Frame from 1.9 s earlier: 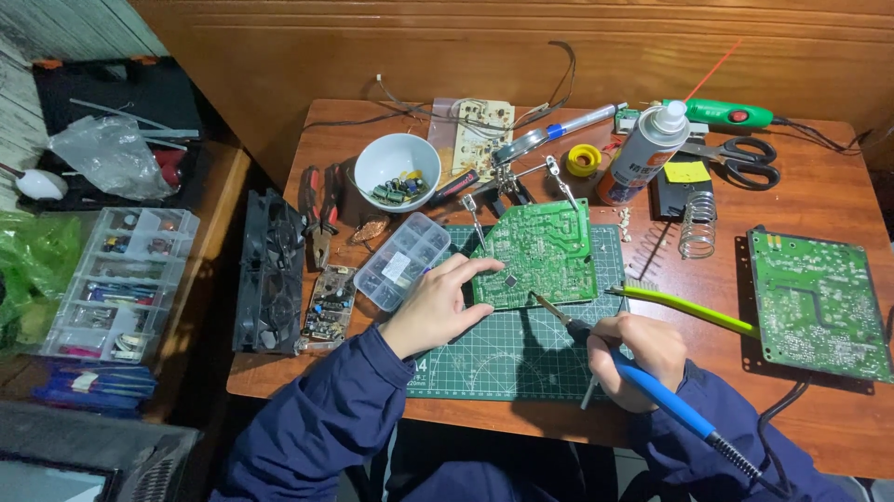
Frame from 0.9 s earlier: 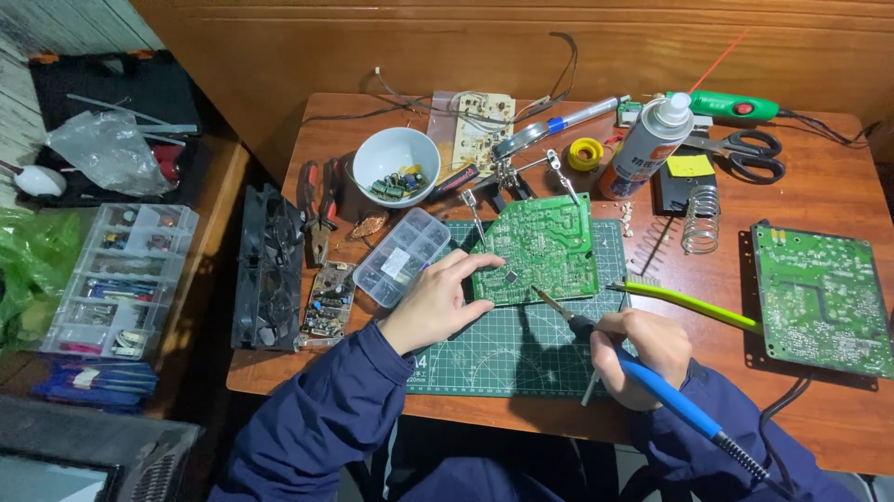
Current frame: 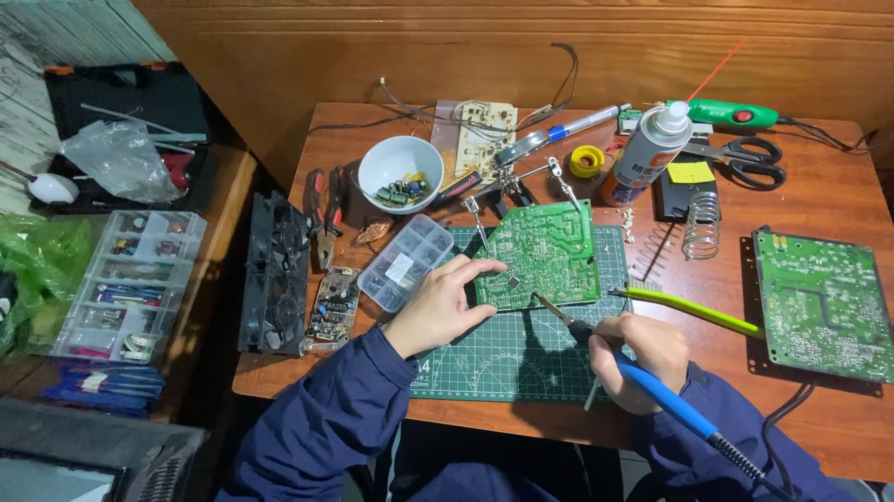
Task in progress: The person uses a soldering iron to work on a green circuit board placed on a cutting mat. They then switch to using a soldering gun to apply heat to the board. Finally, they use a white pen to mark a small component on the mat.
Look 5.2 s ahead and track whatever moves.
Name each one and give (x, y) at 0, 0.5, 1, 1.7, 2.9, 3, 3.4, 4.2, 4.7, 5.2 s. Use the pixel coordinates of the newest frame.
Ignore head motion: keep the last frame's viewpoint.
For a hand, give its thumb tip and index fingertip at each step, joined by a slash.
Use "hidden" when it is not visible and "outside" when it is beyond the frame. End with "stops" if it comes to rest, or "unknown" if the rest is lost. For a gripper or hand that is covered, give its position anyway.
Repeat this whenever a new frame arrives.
blue-handled soldering iron: (643, 379) (639, 375) (669, 380) (659, 383) (657, 373) stops
right hand: (597, 338)/(599, 341) (595, 335)/(595, 336) (626, 338)/(626, 342) (613, 334)/(612, 345) (599, 323)/(599, 322) (599, 325)/(601, 325) stops

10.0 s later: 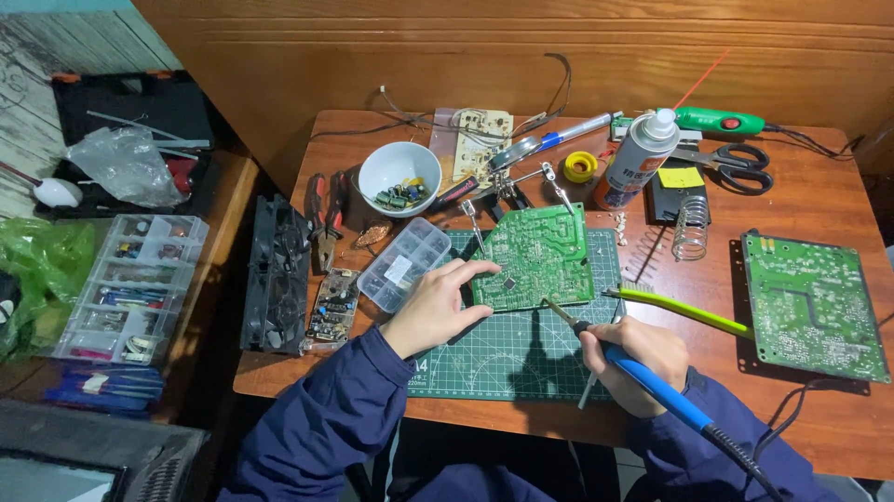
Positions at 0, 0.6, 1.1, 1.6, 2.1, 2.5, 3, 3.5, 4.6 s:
blue-handled soldering iron: (638, 370) (651, 376) (669, 370) (656, 375) (649, 374) (648, 377) (682, 376) (659, 371) (631, 364)
left hand: (489, 310)/(498, 271) (489, 309)/(498, 270) (488, 309)/(498, 271) (488, 309)/(498, 271) (489, 309)/(498, 270) (489, 309)/(498, 270) (487, 310)/(496, 270) (483, 308)/(496, 267) (486, 304)/(495, 245)
right hand: (583, 335)/(592, 338) (599, 332)/(607, 341) (621, 334)/(632, 330) (603, 336)/(613, 336) (599, 338)/(604, 339) (598, 344)/(606, 341) (638, 341)/(644, 338) (611, 324)/(614, 338) (592, 327)/(594, 324)

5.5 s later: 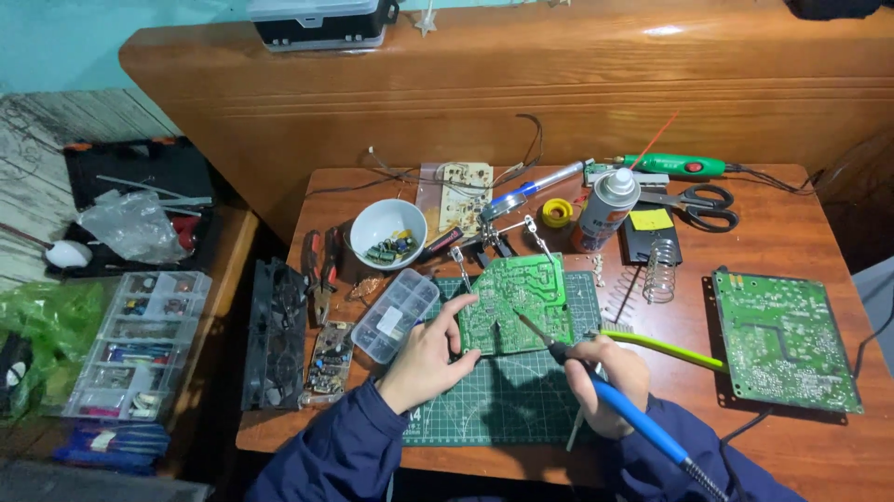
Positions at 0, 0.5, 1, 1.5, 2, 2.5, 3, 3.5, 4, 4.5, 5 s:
blue-handled soldering iron: (609, 395) (605, 400) (604, 385) (613, 375) (611, 379) (608, 385) (603, 385) (597, 384) (600, 385) (601, 384) (668, 394)
thin metal tweezers: hidden hidden (439, 390) (439, 390) (439, 390) (439, 390) (439, 390) (439, 390) (453, 372) (438, 381) (487, 380)
left hand: (476, 354)/(474, 295) (478, 349)/(478, 296) (470, 336)/(467, 296) (448, 322)/(433, 294) (444, 317)/(429, 291) (435, 340)/(438, 327) (435, 350)/(433, 337) (438, 365)/(440, 347) (460, 379)/(450, 368) (435, 388)/(426, 388) (492, 381)/(484, 392)
right hand: (570, 363)/(572, 357) (565, 367)/(566, 363) (569, 358)/(569, 357) (579, 347)/(579, 344) (579, 345)/(575, 342) (575, 353)/(574, 348) (570, 358)/(574, 352) (565, 359)/(569, 356) (566, 351)/(568, 345) (569, 355)/(582, 346) (632, 354)/(652, 354)

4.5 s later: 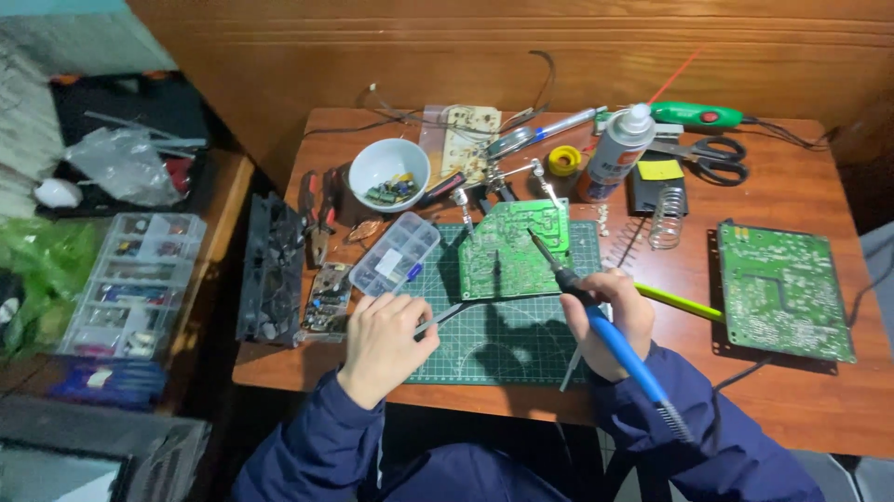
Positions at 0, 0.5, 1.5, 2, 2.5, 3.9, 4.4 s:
blue-handled soldering iron: (599, 321) (665, 325) (670, 265) stops
silver-white pen-shaped craft knife: (573, 365) (573, 365) (573, 365) (573, 365) (576, 351) (568, 317) (581, 356)
thin metal tweezers: (436, 319) (485, 314) (480, 306) (475, 307) (476, 303) hidden hidden
left hand: (432, 326)/(423, 326) (491, 316)/(482, 326) (482, 300)/(471, 311) (482, 301)/(477, 305) (480, 299)/(473, 302) (484, 333)/(503, 312) (481, 334)/(487, 321)
right hand: (569, 292)/(583, 284) (634, 288)/(654, 288) (667, 237)/(676, 236) (648, 265)/(694, 264) (575, 317)/(590, 311) (560, 313)/(579, 318) (568, 320)/(583, 329)

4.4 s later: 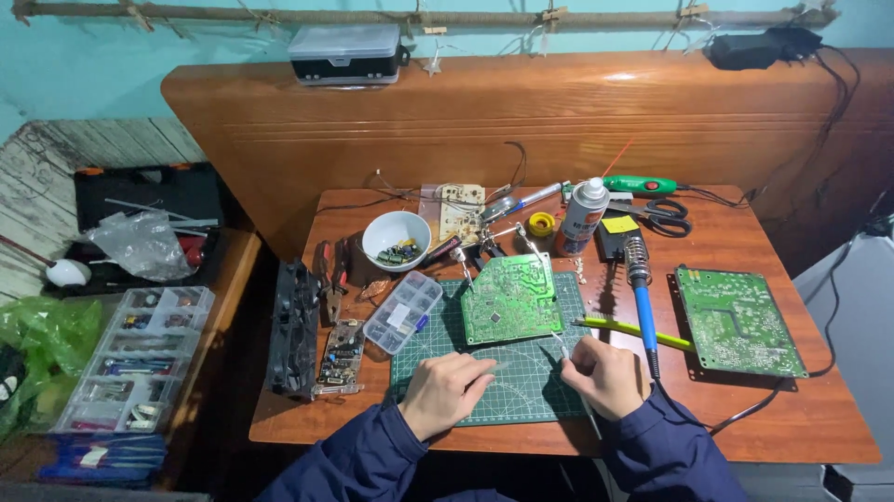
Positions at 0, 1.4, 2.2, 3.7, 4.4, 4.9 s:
silver-white pen-shaped craft knife: (581, 392) (589, 378) (587, 399) (551, 415) stops
right hand: (564, 362)/(579, 369) (559, 337)/(548, 350) (559, 361)/(546, 362) (526, 390)/(533, 389) (528, 390)/(535, 400) (528, 389)/(536, 399)

